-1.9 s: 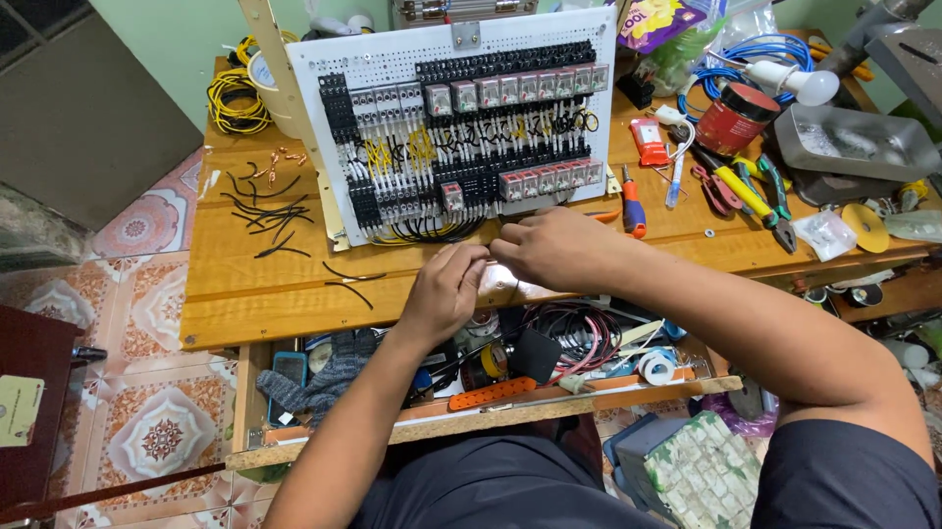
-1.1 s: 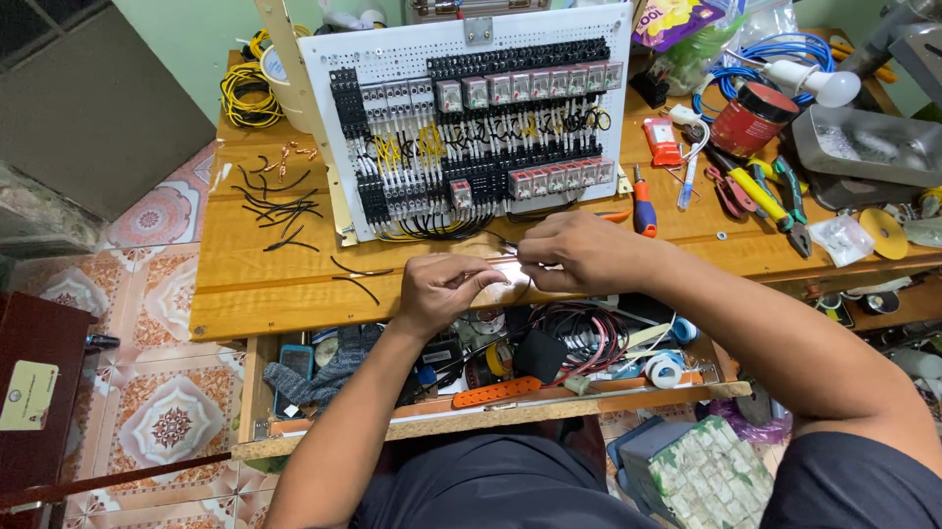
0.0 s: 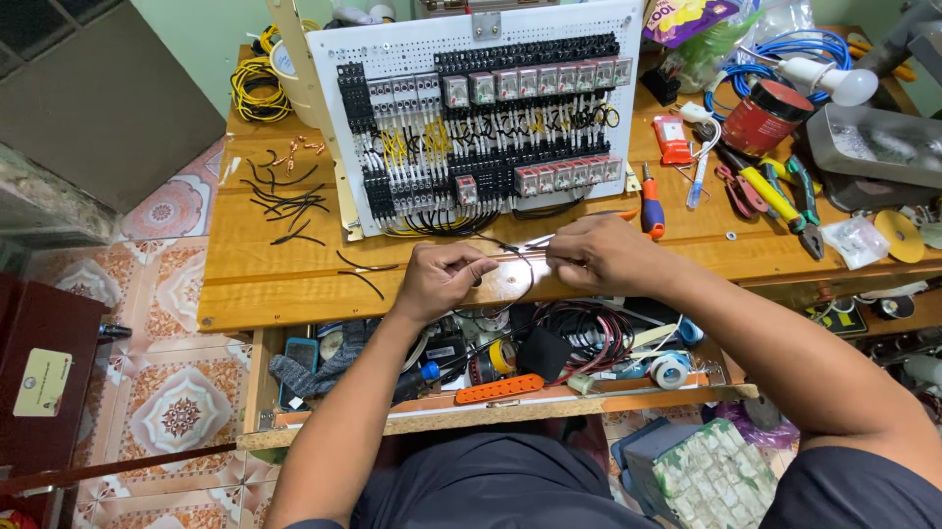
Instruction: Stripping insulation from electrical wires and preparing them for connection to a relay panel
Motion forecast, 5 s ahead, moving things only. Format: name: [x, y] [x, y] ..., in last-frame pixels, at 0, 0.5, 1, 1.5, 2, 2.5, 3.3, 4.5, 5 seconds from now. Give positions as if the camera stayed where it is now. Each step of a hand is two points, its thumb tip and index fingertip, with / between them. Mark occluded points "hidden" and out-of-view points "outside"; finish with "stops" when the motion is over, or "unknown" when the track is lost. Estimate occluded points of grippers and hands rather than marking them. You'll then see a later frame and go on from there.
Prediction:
left hand: [496, 257]/[490, 267] [502, 267]/[497, 271] [501, 268]/[496, 271] [483, 246]/[484, 247] [492, 259]/[489, 259] [494, 265]/[494, 235] [480, 251]/[484, 255] [483, 251]/[488, 246] [479, 252]/[489, 232]
right hand: [551, 266]/[570, 268] [589, 269]/[594, 274] [601, 263]/[609, 272] [679, 235]/[666, 244] [699, 171]/[680, 179] [545, 178]/[532, 187] [461, 114]/[451, 124] [484, 241]/[477, 209] [522, 199]/[514, 197]

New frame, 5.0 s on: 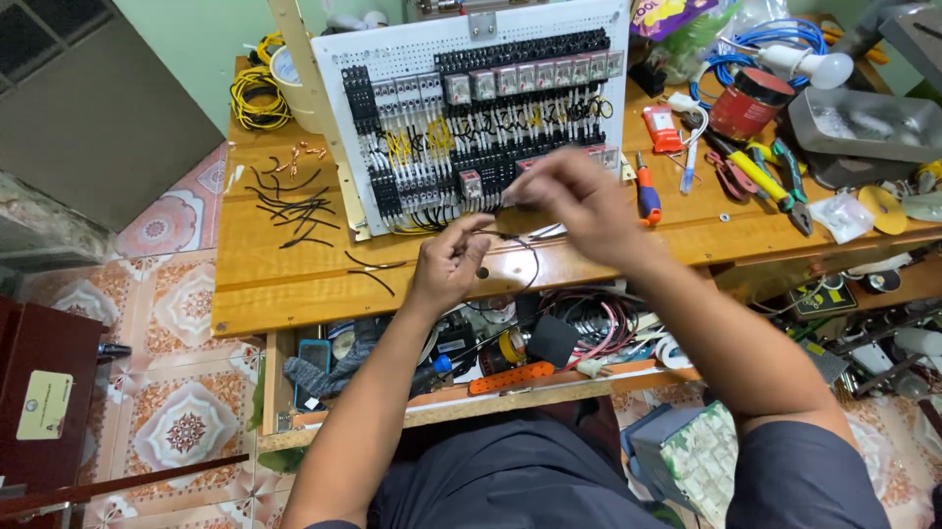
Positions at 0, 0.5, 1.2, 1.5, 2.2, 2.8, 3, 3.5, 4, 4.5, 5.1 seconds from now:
short black wire with stripped copper ends: [534, 259] [545, 266] [540, 279] [541, 279] [517, 283] [507, 281] [506, 282] [549, 259] [486, 258] [488, 258] [499, 281]
left hand: [486, 241]/[495, 221] [487, 248]/[490, 221] [487, 254]/[491, 228] [487, 250]/[494, 230] [485, 250]/[492, 222] [491, 262]/[498, 261] [494, 270]/[497, 263] [477, 252]/[478, 248] [483, 238]/[478, 226] [482, 240]/[485, 227] [495, 266]/[498, 263]
right hand: [529, 184]/[520, 183] [523, 242]/[523, 237] [517, 243]/[521, 238] [518, 247]/[524, 242] [508, 249]/[510, 247] [502, 257]/[507, 254] [500, 256]/[507, 255] [520, 216]/[516, 211] [495, 257]/[499, 258] [496, 257]/[499, 259] [497, 249]/[496, 250]

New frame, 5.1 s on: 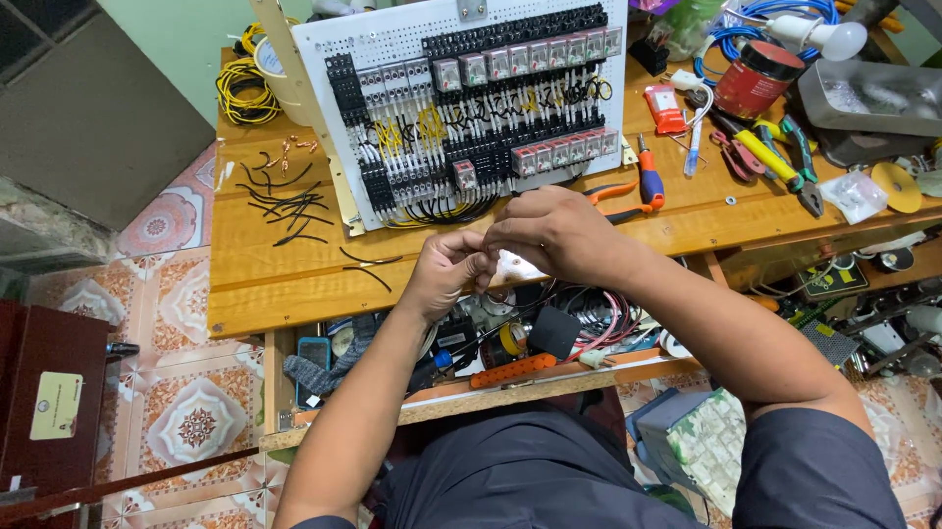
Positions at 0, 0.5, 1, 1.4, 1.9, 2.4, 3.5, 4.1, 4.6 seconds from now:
short black wire with stripped copper ends: [497, 272] [503, 270] [506, 272] [553, 260] [559, 269] [477, 259] [477, 268] [483, 264] [488, 243]
left hand: [493, 257]/[496, 253] [495, 248]/[496, 248] [499, 252]/[503, 245] [492, 249]/[494, 240] [485, 244]/[486, 240] [476, 222]/[475, 218] [483, 248]/[481, 239] [488, 253]/[480, 241] [492, 236]/[489, 224]
right hand: [493, 240]/[493, 240] [499, 236]/[497, 237] [500, 239]/[497, 241] [506, 223]/[506, 222] [504, 209]/[501, 201] [493, 243]/[500, 244] [492, 243]/[491, 242] [489, 249]/[490, 244] [496, 234]/[496, 228]

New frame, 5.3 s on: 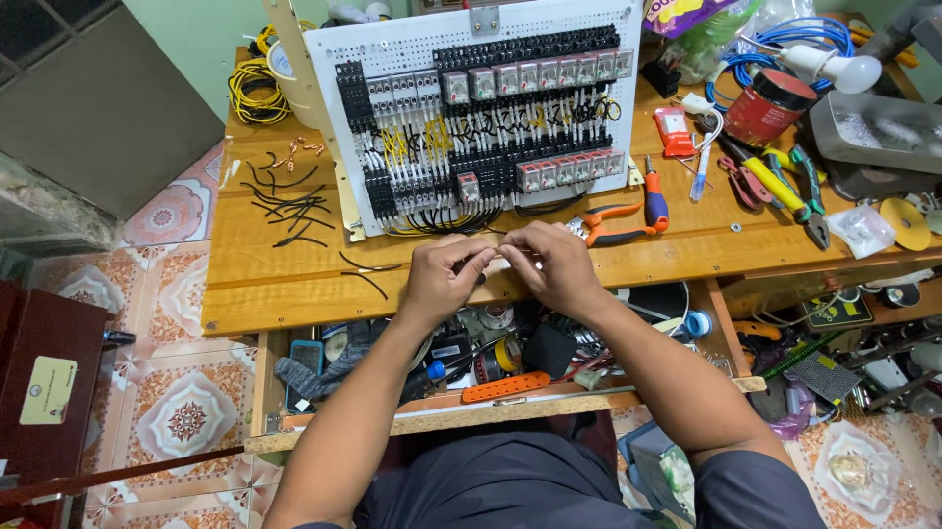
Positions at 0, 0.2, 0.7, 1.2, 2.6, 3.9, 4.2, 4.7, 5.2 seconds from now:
left hand: [494, 249]/[501, 248] [483, 247]/[490, 248] [502, 270]/[511, 272] [485, 253]/[491, 254] [490, 251]/[495, 252] [486, 254]/[494, 254] [488, 254]/[497, 254] [504, 268]/[505, 266] [498, 255]/[506, 255]
right hand: [505, 248]/[505, 245] [509, 244]/[507, 237] [506, 246]/[507, 243] [501, 253]/[498, 246] [497, 255]/[494, 259] [498, 257]/[494, 245] [495, 258]/[494, 251] [510, 257]/[514, 268] [501, 256]/[498, 249]

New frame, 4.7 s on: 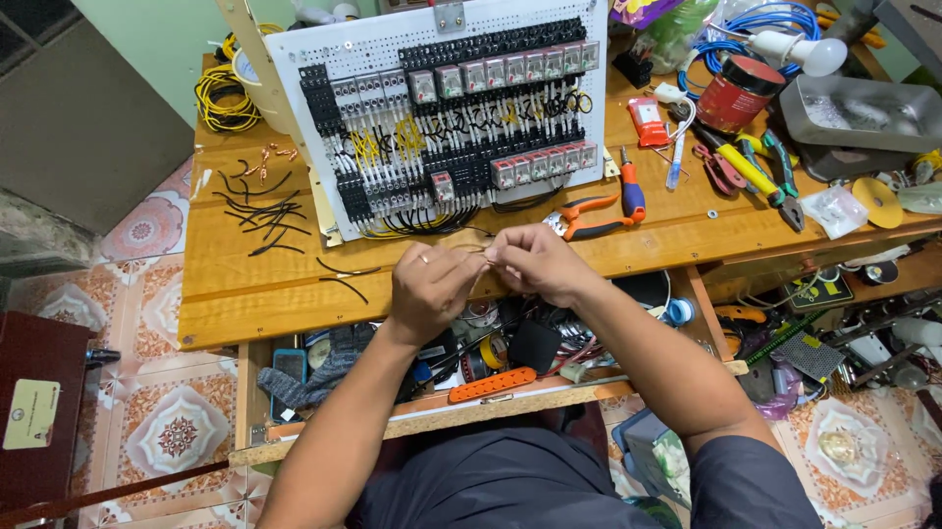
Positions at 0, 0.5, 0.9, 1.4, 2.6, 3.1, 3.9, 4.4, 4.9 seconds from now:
left hand: [484, 265]/[485, 264] [477, 253]/[484, 252] [474, 257]/[479, 254] [467, 249]/[477, 243] [482, 258]/[483, 254] [477, 259]/[481, 255] [477, 255]/[479, 250] [473, 264]/[480, 260] [476, 254]/[481, 268]
right hand: [490, 254]/[495, 265] [481, 254]/[477, 247] [488, 255]/[492, 271] [484, 267]/[480, 245] [484, 253]/[485, 258] [494, 245]/[488, 224] [486, 250]/[484, 252] [484, 256]/[493, 269] [486, 250]/[489, 252]

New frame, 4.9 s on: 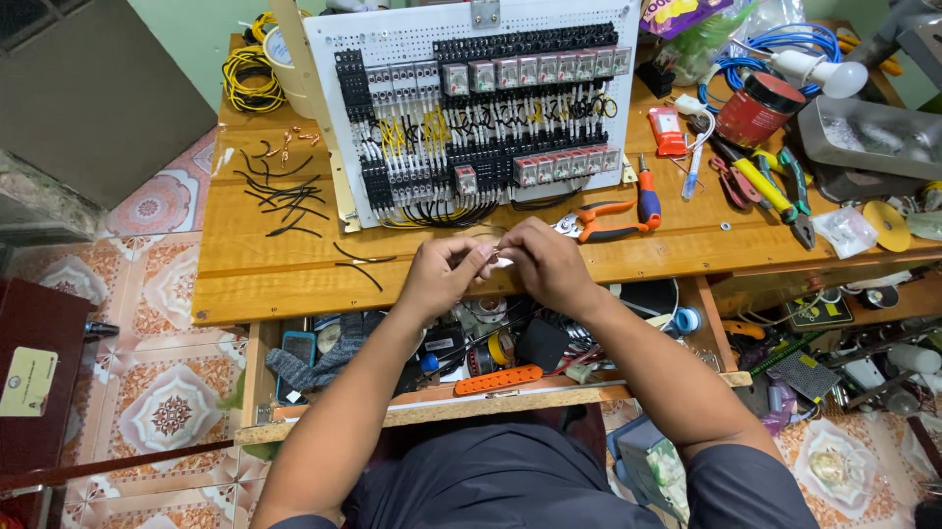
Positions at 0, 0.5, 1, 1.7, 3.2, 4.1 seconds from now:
short black wire with stripped copper ends: [496, 250] [494, 252] [500, 249] [508, 252] [544, 262] [543, 259]
left hand: [490, 249]/[493, 263] [494, 254]/[496, 252] [494, 255]/[495, 253] [501, 265]/[502, 263] [459, 237]/[460, 207] [471, 243]/[481, 220]
right hand: [500, 246]/[502, 248] [501, 245]/[502, 247] [504, 257]/[506, 263] [513, 262]/[518, 270] [613, 263]/[609, 215] [575, 248]/[574, 239]

